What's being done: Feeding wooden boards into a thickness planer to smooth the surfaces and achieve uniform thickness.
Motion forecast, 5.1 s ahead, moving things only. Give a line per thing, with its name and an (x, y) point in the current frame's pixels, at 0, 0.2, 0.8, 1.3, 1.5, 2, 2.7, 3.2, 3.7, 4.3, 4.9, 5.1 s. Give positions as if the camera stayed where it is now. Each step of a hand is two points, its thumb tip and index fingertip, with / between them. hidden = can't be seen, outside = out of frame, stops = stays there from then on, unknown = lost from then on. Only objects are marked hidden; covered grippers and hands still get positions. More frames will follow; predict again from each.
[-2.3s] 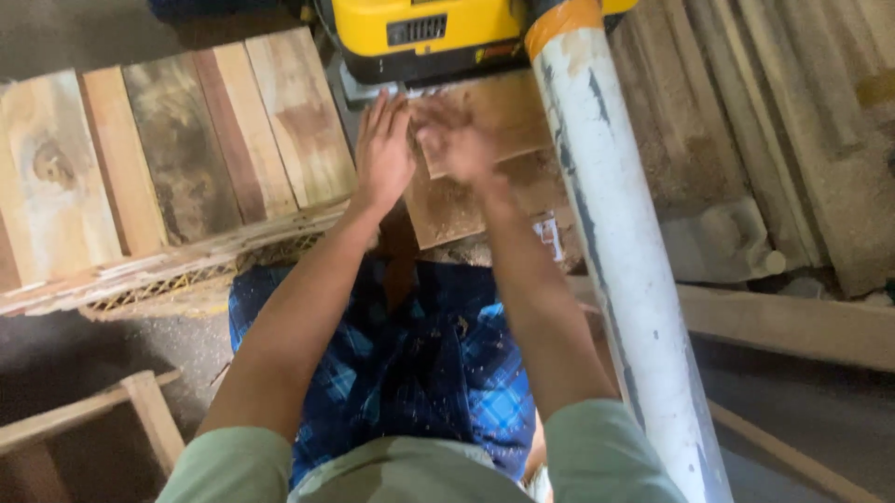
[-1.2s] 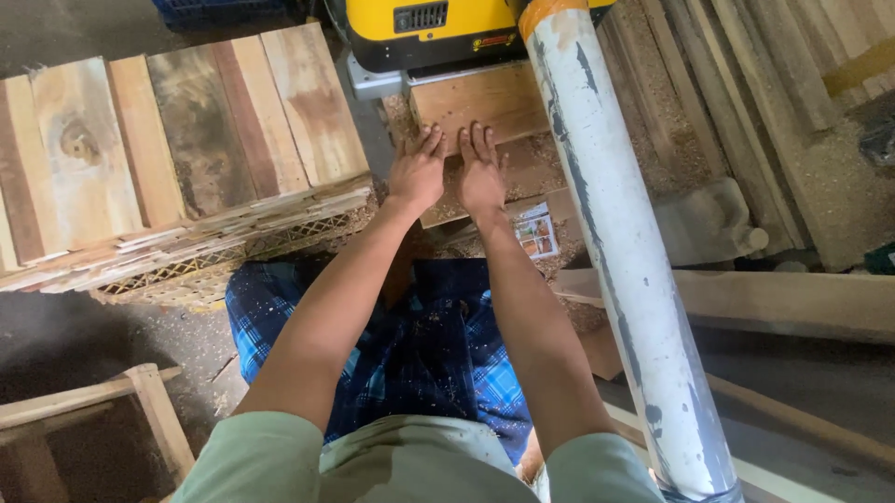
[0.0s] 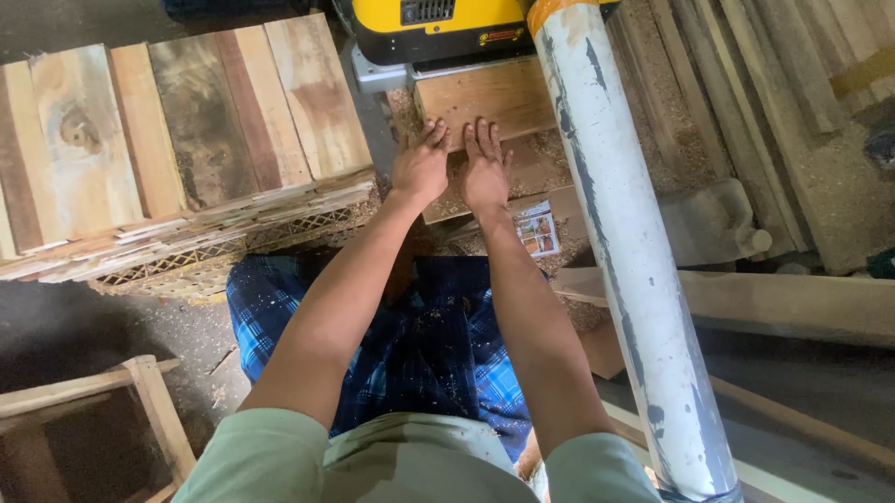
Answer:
narrow two-tone red and tan board: hidden hidden hidden hidden (468, 65) (468, 65) (473, 75) (452, 109) (466, 136) (452, 132) (198, 171) (153, 147)
left hand: (441, 172)/(449, 132) (439, 170)/(449, 133) (441, 172)/(448, 131) (439, 168)/(449, 132) (438, 168)/(449, 133) (436, 160)/(447, 134) (471, 101)/(476, 97) (446, 149)/(431, 129) (447, 183)/(443, 167) (423, 164)/(417, 150) (183, 193)/(189, 186) (118, 161)/(129, 161)
right hand: (467, 166)/(469, 128) (467, 166)/(468, 127) (467, 168)/(467, 129) (469, 165)/(468, 127) (470, 165)/(468, 128) (482, 146)/(477, 118) (495, 108)/(495, 94) (462, 160)/(466, 144) (460, 180)/(466, 155) (453, 170)/(456, 148) (230, 217)/(233, 174) (170, 187)/(183, 140)

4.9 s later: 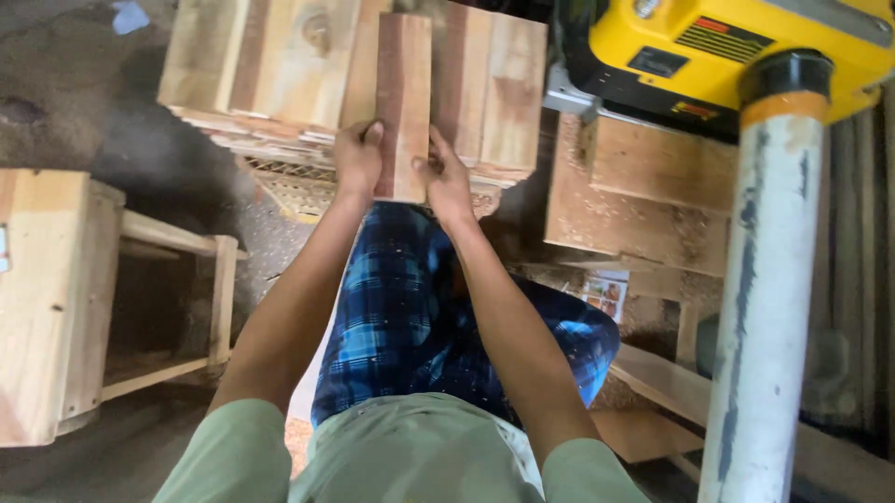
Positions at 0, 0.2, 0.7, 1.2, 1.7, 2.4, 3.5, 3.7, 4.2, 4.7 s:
narrow two-tone red and tan board: (403, 109) (383, 74) (377, 60) stops
left hand: (381, 122)/(385, 118) (354, 73)/(358, 76) (359, 142)/(349, 87) (344, 134)/(351, 93) (357, 156)/(353, 104) (582, 185)/(589, 152) (591, 188)/(616, 167) stops
right hand: (413, 159)/(432, 125) (388, 113)/(413, 80) (377, 141)/(386, 95) (374, 143)/(382, 96) (391, 159)/(389, 112) (591, 190)/(630, 169) (606, 206)/(636, 176) stops

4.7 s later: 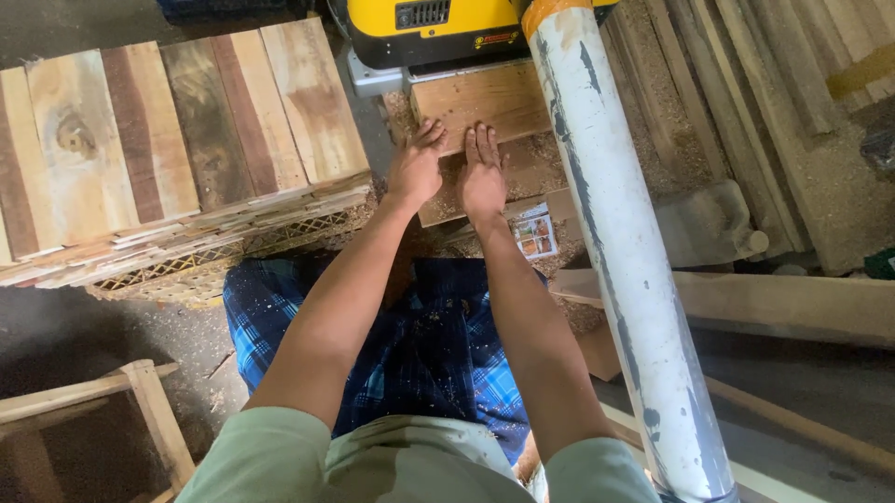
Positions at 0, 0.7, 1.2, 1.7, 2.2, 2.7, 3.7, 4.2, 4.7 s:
right hand: (467, 170)/(471, 134) (467, 168)/(472, 132) (468, 169)/(472, 132) (467, 168)/(472, 132) (468, 169)/(472, 132) (468, 168)/(472, 131) (468, 169)/(472, 131) (459, 147)/(460, 120) (518, 110)/(523, 109)

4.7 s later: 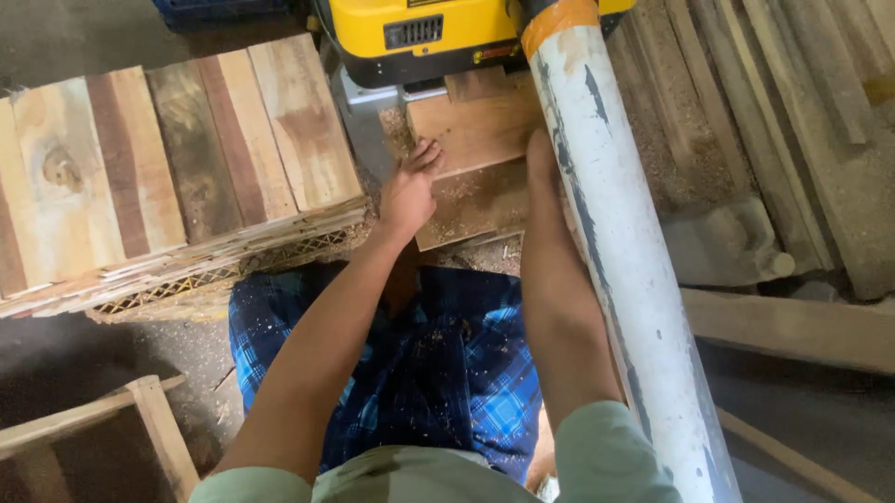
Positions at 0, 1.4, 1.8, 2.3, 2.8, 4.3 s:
wide dark-grained board with orange edge: (475, 84) (468, 74) (470, 78) (470, 86) (472, 107) (480, 165)
left hand: (432, 191)/(442, 150) (445, 111)/(457, 93) (446, 122)/(454, 94) (447, 137)/(456, 107) (457, 161)/(462, 140) (446, 206)/(441, 183)
right hand: (524, 120)/(529, 118) (489, 88)/(497, 70) (489, 96)/(499, 84) (491, 110)/(505, 93) (492, 141)/(508, 130) (492, 199)/(499, 171)

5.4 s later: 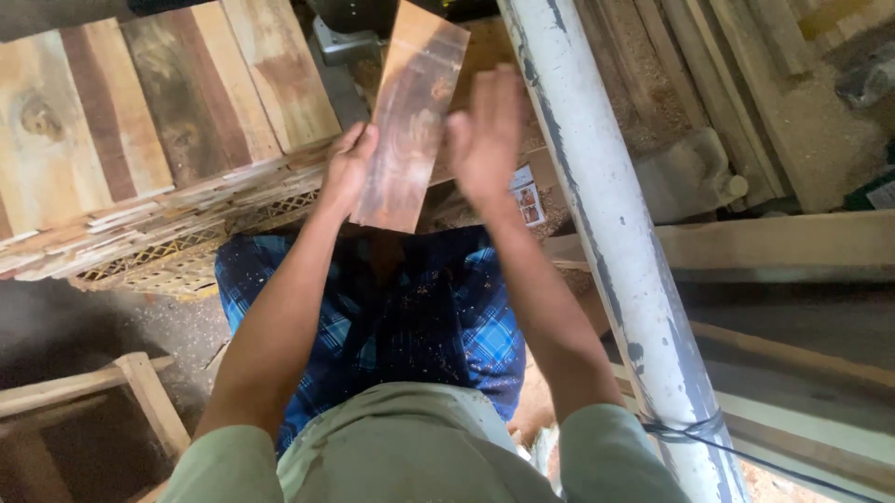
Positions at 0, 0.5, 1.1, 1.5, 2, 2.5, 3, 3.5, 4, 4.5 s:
wide dark-grained board with orange edge: (411, 119) (411, 126) (398, 115) (257, 112) (184, 101) stops
left hand: (375, 126)/(365, 119) (381, 134)/(384, 125) (364, 134)/(354, 117) (242, 175)/(223, 155) (177, 177)/(143, 147) (192, 188)/(162, 152) (190, 187)/(160, 149) (210, 164)/(178, 142) (424, 136)/(420, 99) (414, 143)/(419, 99)
right hand: (447, 105)/(476, 95) (410, 152)/(414, 104) (394, 173)/(411, 143) (265, 154)/(296, 130) (237, 199)/(210, 132) (239, 179)/(209, 131) (235, 176)/(210, 132) (246, 181)/(219, 133) (404, 79)/(412, 41) (451, 53)/(463, 27)

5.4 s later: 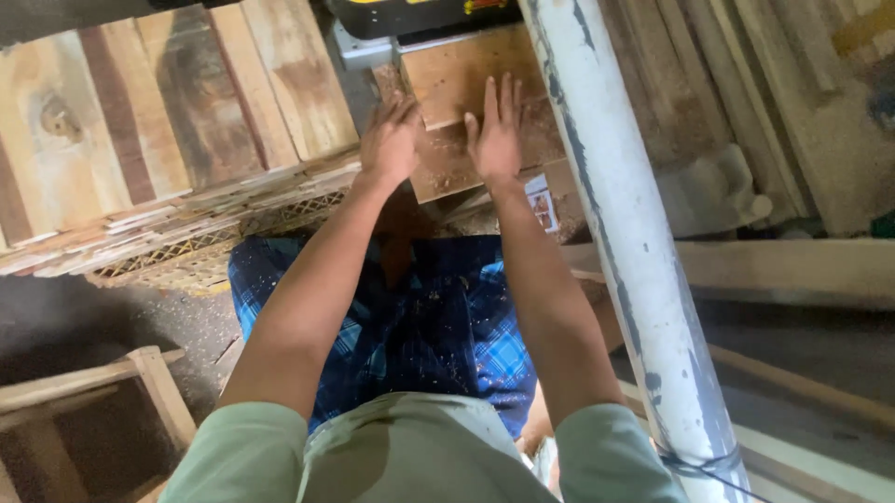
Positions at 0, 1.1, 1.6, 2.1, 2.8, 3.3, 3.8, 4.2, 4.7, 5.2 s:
left hand: (405, 143)/(420, 95) (425, 131)/(440, 103) (425, 139)/(438, 103) (429, 141)/(439, 103) (430, 140)/(437, 104) (428, 139)/(437, 105) (423, 135)/(438, 104) stops
right hand: (469, 105)/(491, 71) (481, 134)/(474, 90) (480, 131)/(473, 90) (479, 132)/(474, 89) (478, 134)/(474, 89) (474, 133)/(473, 92) (467, 139)/(467, 92) (465, 138)/(466, 91) (462, 137)/(466, 91) (458, 135)/(466, 92)

